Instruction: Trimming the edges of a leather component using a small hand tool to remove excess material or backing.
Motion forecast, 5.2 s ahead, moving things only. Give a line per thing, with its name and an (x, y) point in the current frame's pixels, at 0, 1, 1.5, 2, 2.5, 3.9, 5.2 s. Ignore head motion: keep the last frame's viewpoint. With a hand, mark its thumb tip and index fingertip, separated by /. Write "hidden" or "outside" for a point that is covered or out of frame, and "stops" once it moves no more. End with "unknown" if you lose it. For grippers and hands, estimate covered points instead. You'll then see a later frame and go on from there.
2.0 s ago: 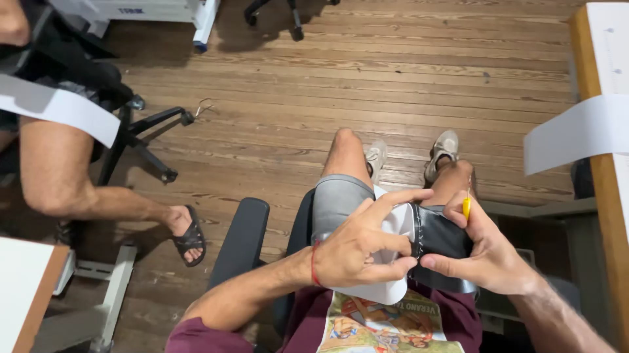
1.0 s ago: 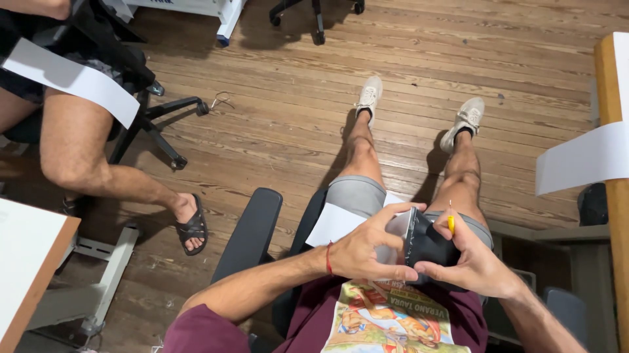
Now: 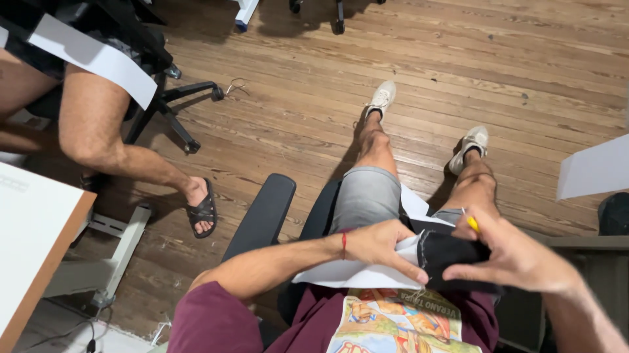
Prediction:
black and white stitched leather piece: (425, 255) (376, 182) (383, 178) (353, 154) (358, 156) (366, 177) (370, 175)
yellow-handled seam ripper: (472, 223) (410, 121) (423, 99) (398, 142) (437, 150) (428, 227) (406, 204)
left hand: (423, 282)/(406, 268) (385, 207)/(373, 201) (387, 199)/(361, 200) (365, 156)/(362, 145) (372, 173)/(363, 124) (383, 188)/(392, 189) (390, 184)/(387, 174)
right hand: (448, 278)/(458, 248) (396, 186)/(417, 146) (412, 167)/(429, 125) (349, 157)/(384, 143) (370, 176)/(418, 162) (407, 207)/(382, 219) (408, 203)/(388, 229)

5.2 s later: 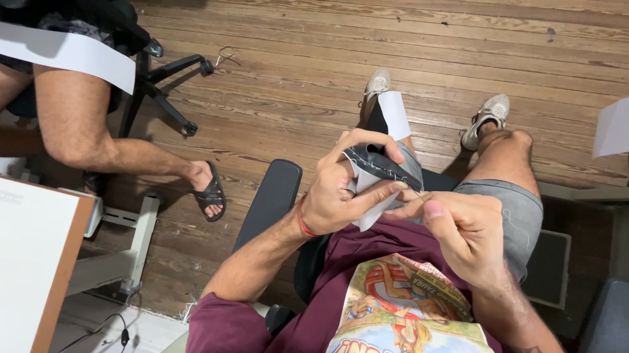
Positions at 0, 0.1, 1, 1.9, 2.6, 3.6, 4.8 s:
left hand: (405, 182)/(400, 169) (406, 182)/(401, 170) (412, 192)/(408, 177) (404, 188)/(400, 178) (409, 193)/(407, 181) (411, 200)/(409, 186) (409, 199)/(407, 187)
right hand: (428, 201)/(404, 229) (420, 196)/(419, 243) (435, 199)/(436, 245) (427, 203)/(430, 252) (439, 200)/(441, 252) (428, 201)/(439, 245) (434, 206)/(438, 248)

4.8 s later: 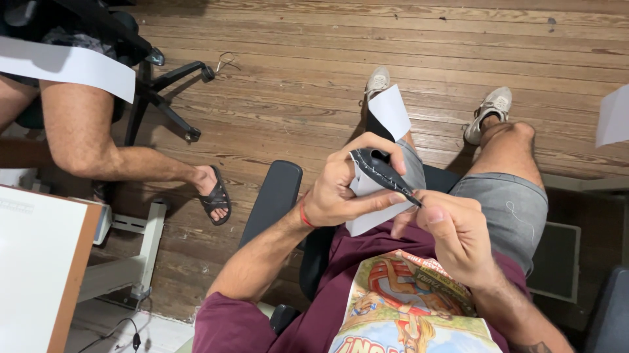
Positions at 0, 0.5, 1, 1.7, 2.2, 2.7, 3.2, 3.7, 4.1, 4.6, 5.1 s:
yellow-handled seam ripper: hidden (459, 235) (460, 234) (461, 232) (457, 232) (454, 231) (436, 218) (419, 206) (419, 205) (426, 209) (438, 222)
left hand: (404, 194)/(401, 182) (390, 192)/(386, 179) (399, 199)/(394, 187) (394, 191)/(387, 178) (397, 196)/(392, 182) (394, 191)/(387, 182) (387, 192)/(380, 182) (391, 189)/(382, 179) (393, 187)/(385, 178) (399, 189)/(395, 177) (401, 201)/(391, 179)
right hand: (428, 199)/(435, 242) (424, 204)/(395, 240) (419, 204)/(420, 246) (428, 203)/(424, 250) (424, 202)/(434, 249) (423, 208)/(394, 237) (423, 200)/(410, 242) (431, 197)/(423, 239) (429, 196)/(428, 240) (442, 204)/(429, 246) (419, 209)/(406, 245)

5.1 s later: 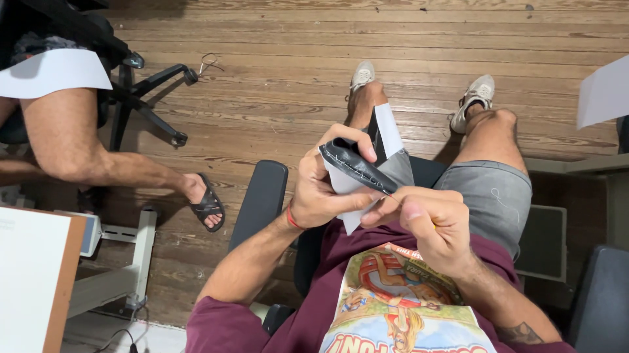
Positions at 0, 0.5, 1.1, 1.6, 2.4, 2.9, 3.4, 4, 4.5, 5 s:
black and white stitched leather piece: (358, 171) (360, 172) (361, 174) (394, 172) (391, 192) (390, 203) (392, 201) (399, 205) (398, 201) (389, 207)
yellow-handled seam ripper: (420, 214) (431, 226) (405, 199) (484, 154) (465, 187) (480, 156) (488, 162) (476, 139) (491, 168) (422, 199)
left hand: (383, 195)/(372, 174) (387, 197)/(375, 170) (390, 196)/(377, 178) (410, 194)/(401, 169) (407, 207)/(403, 178) (407, 196)/(390, 176) (405, 181)/(395, 173) (401, 190)/(400, 185) (398, 177)/(399, 172) (396, 181)/(399, 174)
right hand: (400, 202)/(391, 238) (400, 200)/(381, 231) (412, 195)/(412, 236) (416, 173)/(462, 178) (416, 210)/(459, 204) (414, 191)/(463, 178) (412, 182)/(465, 173) (415, 177)/(459, 162) (489, 179)/(472, 198) (419, 199)/(440, 218)

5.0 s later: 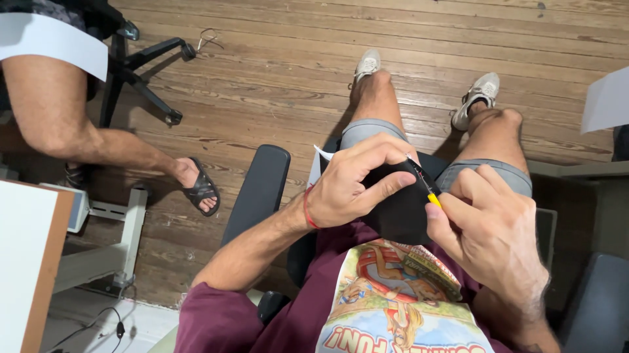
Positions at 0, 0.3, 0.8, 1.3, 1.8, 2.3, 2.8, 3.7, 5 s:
black and white stitched leather piece: (401, 204) (397, 208) (394, 207) (391, 205) (375, 205) (389, 202) (388, 209) (337, 133) (400, 215)
yellow-handled seam ripper: (432, 197) (432, 192) (431, 197) (428, 181) (431, 175) (436, 191) (425, 190) (430, 173) (492, 159)
left hand: (410, 178)/(413, 171) (412, 180)/(412, 173) (410, 178)/(411, 170) (410, 174)/(413, 166) (408, 176)/(402, 166) (401, 170)/(400, 164) (405, 178)/(402, 169) (408, 162)/(401, 161) (411, 185)/(416, 192)
right hand: (430, 197)/(449, 218) (428, 193)/(458, 216) (429, 195)/(456, 222) (428, 186)/(442, 201) (445, 179)/(448, 202) (439, 193)/(449, 215) (428, 196)/(445, 215) (440, 182)/(438, 193) (427, 177)/(466, 177)

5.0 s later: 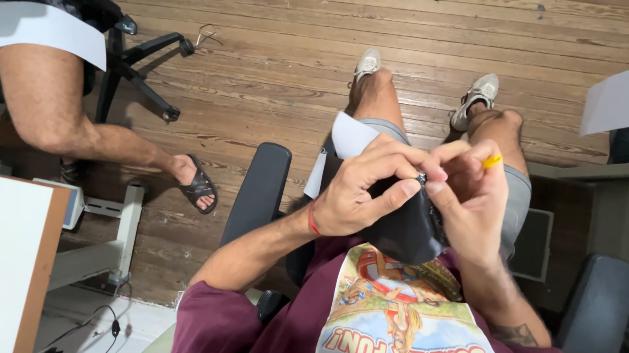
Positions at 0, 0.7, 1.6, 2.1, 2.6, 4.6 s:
black and white stitched leather piece: (401, 216) (398, 215) (408, 217) (412, 205) (375, 196) (447, 197)
yellow-handled seam ripper: (493, 161) (431, 202) (502, 173) (489, 131) (442, 122) hidden
left hand: (413, 185)/(418, 193) (407, 181)/(411, 184) (418, 190)/(422, 190) (406, 172)/(412, 176) (357, 134)/(368, 145) (426, 202)/(438, 183)
right hand: (428, 178)/(467, 178) (432, 203)/(455, 228) (442, 185)/(479, 193) (450, 157)/(467, 156) (394, 200)/(429, 150) unknown

